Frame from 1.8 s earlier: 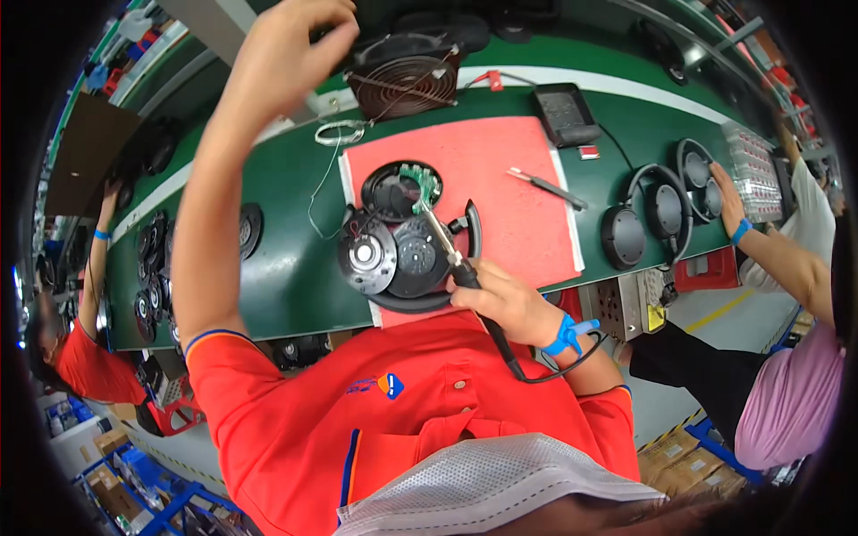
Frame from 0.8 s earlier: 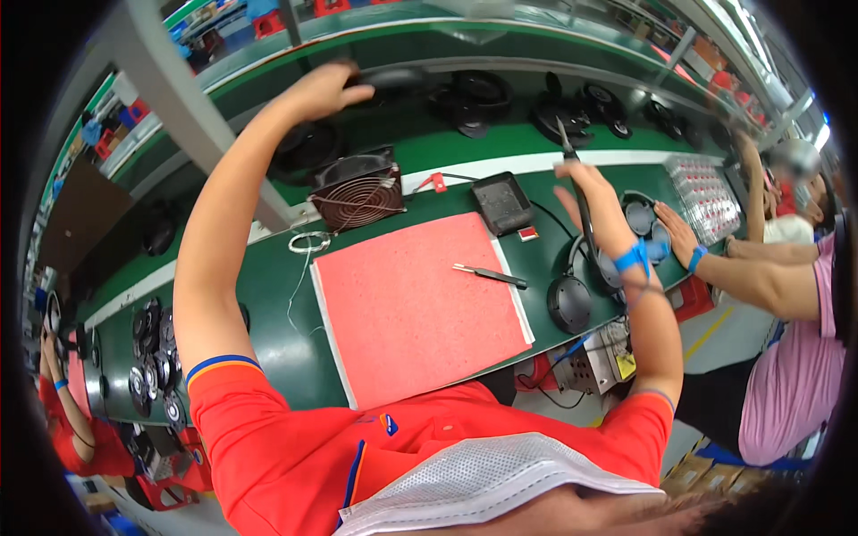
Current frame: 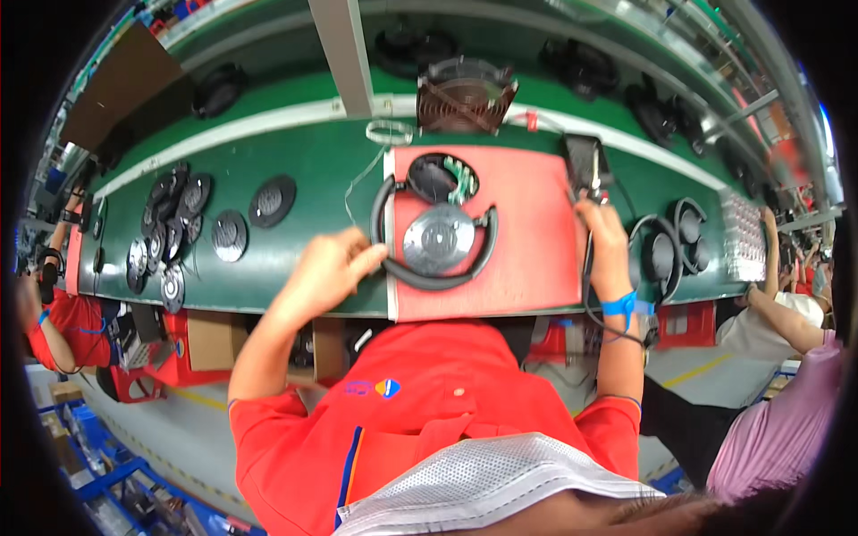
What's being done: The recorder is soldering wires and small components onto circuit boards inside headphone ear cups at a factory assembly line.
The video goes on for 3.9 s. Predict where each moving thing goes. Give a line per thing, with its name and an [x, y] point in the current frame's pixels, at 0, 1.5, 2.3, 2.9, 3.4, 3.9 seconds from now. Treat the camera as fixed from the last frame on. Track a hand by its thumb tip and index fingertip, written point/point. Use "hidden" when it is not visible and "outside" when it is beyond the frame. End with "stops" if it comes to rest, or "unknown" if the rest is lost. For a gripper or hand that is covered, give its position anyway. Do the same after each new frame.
soldering iron: [595, 198] [513, 197] [516, 199] [559, 188] [548, 176] [546, 179]
black headphones with open ear cup: [434, 225] [481, 254] [470, 253] [475, 260] stops
round black speaker plate: hidden [198, 193] [222, 156] [473, 270] [460, 259] [458, 259]
left hand: [382, 255]/[369, 249] [246, 208]/[236, 190] [215, 139]/[222, 136] [509, 222]/[506, 224] [503, 200]/[505, 206] [501, 202]/[503, 207]
right hand: [583, 225]/[582, 211] [504, 230]/[498, 213] [503, 227]/[500, 213] [521, 221]/[540, 201] [512, 207]/[529, 190] [511, 212]/[527, 194]

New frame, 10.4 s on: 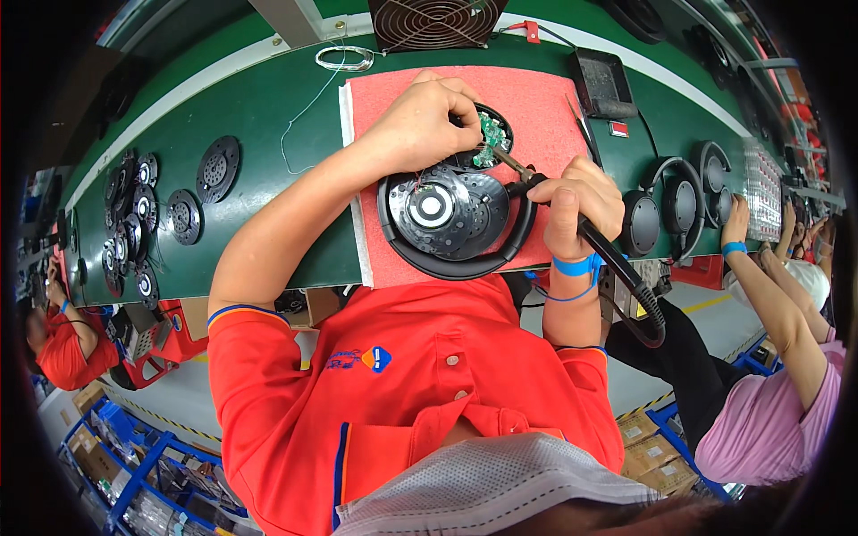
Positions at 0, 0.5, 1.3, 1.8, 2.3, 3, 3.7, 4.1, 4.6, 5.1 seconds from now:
soldering iron: [536, 182] [545, 181] [558, 179] [541, 178] [538, 177] [545, 176] [536, 173] [577, 182] [573, 213] [536, 175]
right hand: [557, 185]/[543, 192] [573, 184]/[549, 190] [590, 180]/[561, 187] [563, 177]/[546, 189] [558, 174]/[542, 186] [569, 175]/[550, 186] [552, 169]/[537, 180] [557, 219]/[553, 200] [576, 264]/[564, 219] [543, 176]/[536, 183]

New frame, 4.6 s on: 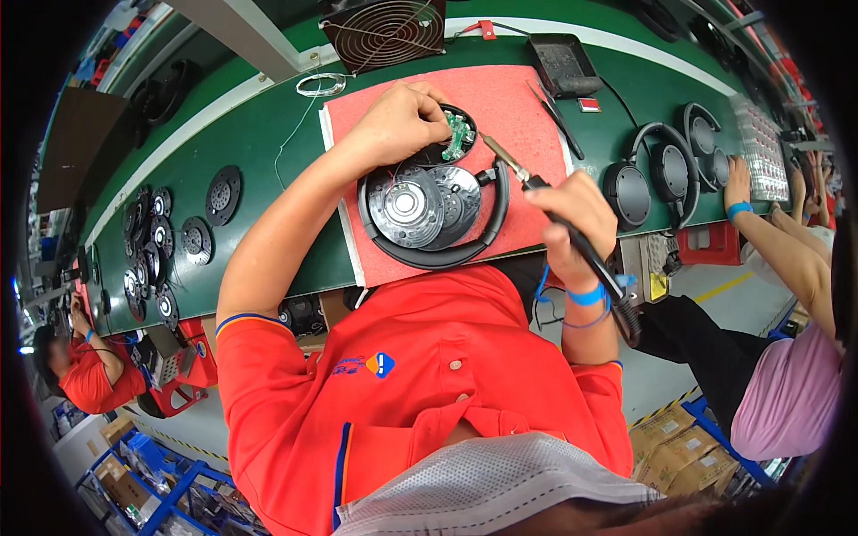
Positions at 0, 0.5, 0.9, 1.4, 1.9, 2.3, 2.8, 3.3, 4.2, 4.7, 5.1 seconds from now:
soldering iron: [536, 186] [498, 159] [499, 160] [488, 235] [654, 66] [614, 2] [651, 85] [551, 137] [418, 158] [421, 154] [402, 145]
black headphones with open ear cup: [436, 192] [436, 192] [436, 192] [433, 193] [605, 47] outside [640, 9] stops
black headphones with open ear cup: hidden hidden hidden outside outside outside hidden [404, 186] [396, 216] stops
round black speaker plate: [405, 204] [405, 204] [405, 204] [405, 204] [589, 32] outside outside stops
round black speaker plate: [224, 196] [224, 196] [224, 196] [224, 196] [224, 196] [224, 196] [224, 196] [224, 196] [224, 196] [256, 181] [289, 201]
left hand: [444, 134]/[441, 137] [445, 137]/[439, 140] [446, 137]/[442, 140] [442, 134]/[439, 134] outside [415, 6]/outside unknown
right hand: [544, 234]/[533, 197] [502, 158]/[501, 167] [513, 156]/[502, 166] [473, 272]/[474, 254] [633, 117]/[646, 93] [601, 28]/[605, 9] [629, 122]/[638, 99] [535, 181]/[533, 159] [424, 221]/[408, 188] [422, 205]/[403, 186] [406, 196]/[397, 174]

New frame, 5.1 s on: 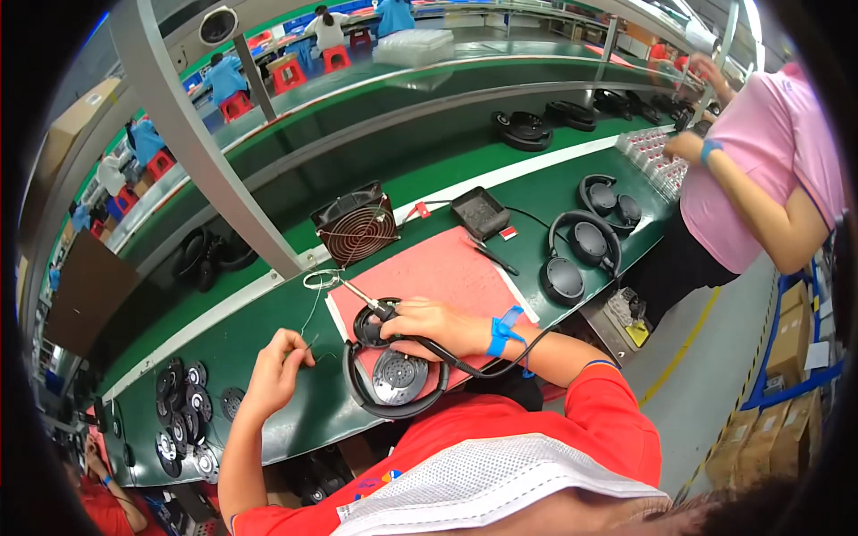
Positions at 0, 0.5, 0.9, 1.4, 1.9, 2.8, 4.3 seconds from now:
soldering iron: [386, 314] [415, 272] [431, 258] [424, 265] [417, 271] [501, 238] [456, 282]
round black speaker plate: [314, 369] [365, 382] [376, 351] [372, 366] [371, 366] [373, 366] [366, 368]
black tweezers: [492, 257] [492, 257] [492, 257] [492, 257] [492, 257] [477, 245] [431, 298]
left hand: [304, 356]/[304, 356] [396, 325]/[398, 325] [407, 303]/[409, 300] [400, 310]/[402, 307] [400, 307]/[402, 307] [394, 299]/[399, 304] [392, 296]/[399, 305]
right hand: [400, 350]/[388, 334] [408, 315]/[406, 299] [421, 300]/[421, 282] [417, 310]/[415, 288] [413, 311]/[410, 293] [502, 261]/[491, 253] [458, 304]/[444, 304]

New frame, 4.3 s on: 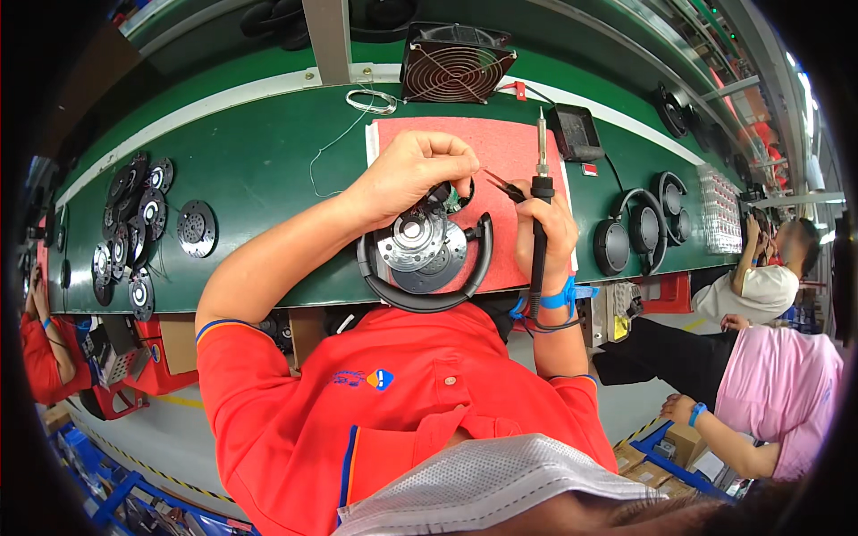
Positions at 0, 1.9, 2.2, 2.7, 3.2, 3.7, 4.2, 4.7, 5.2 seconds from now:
soldering iron: [542, 188] [538, 190] [557, 187] [534, 154] [509, 150] [543, 182] [547, 177] [548, 177] [532, 172]
black tweezers: [508, 188] [501, 190] [524, 184] [537, 201] [549, 218] [515, 194] [508, 192] [507, 192] [489, 187]
left hand: [478, 163]/[476, 176] [476, 163]/[474, 180] [475, 162]/[476, 175] [477, 182]/[474, 183] [465, 179]/[466, 173] [469, 160]/[470, 169] [473, 169]/[472, 179] [473, 169]/[471, 181] [466, 187]/[468, 190]
right hand: [525, 208]/[520, 204] [519, 203]/[521, 204] [534, 199]/[536, 196] [490, 187]/[511, 172] [465, 189]/[486, 172] [526, 211]/[531, 196] [514, 204]/[530, 198] [512, 207]/[526, 199] [493, 201]/[511, 198]

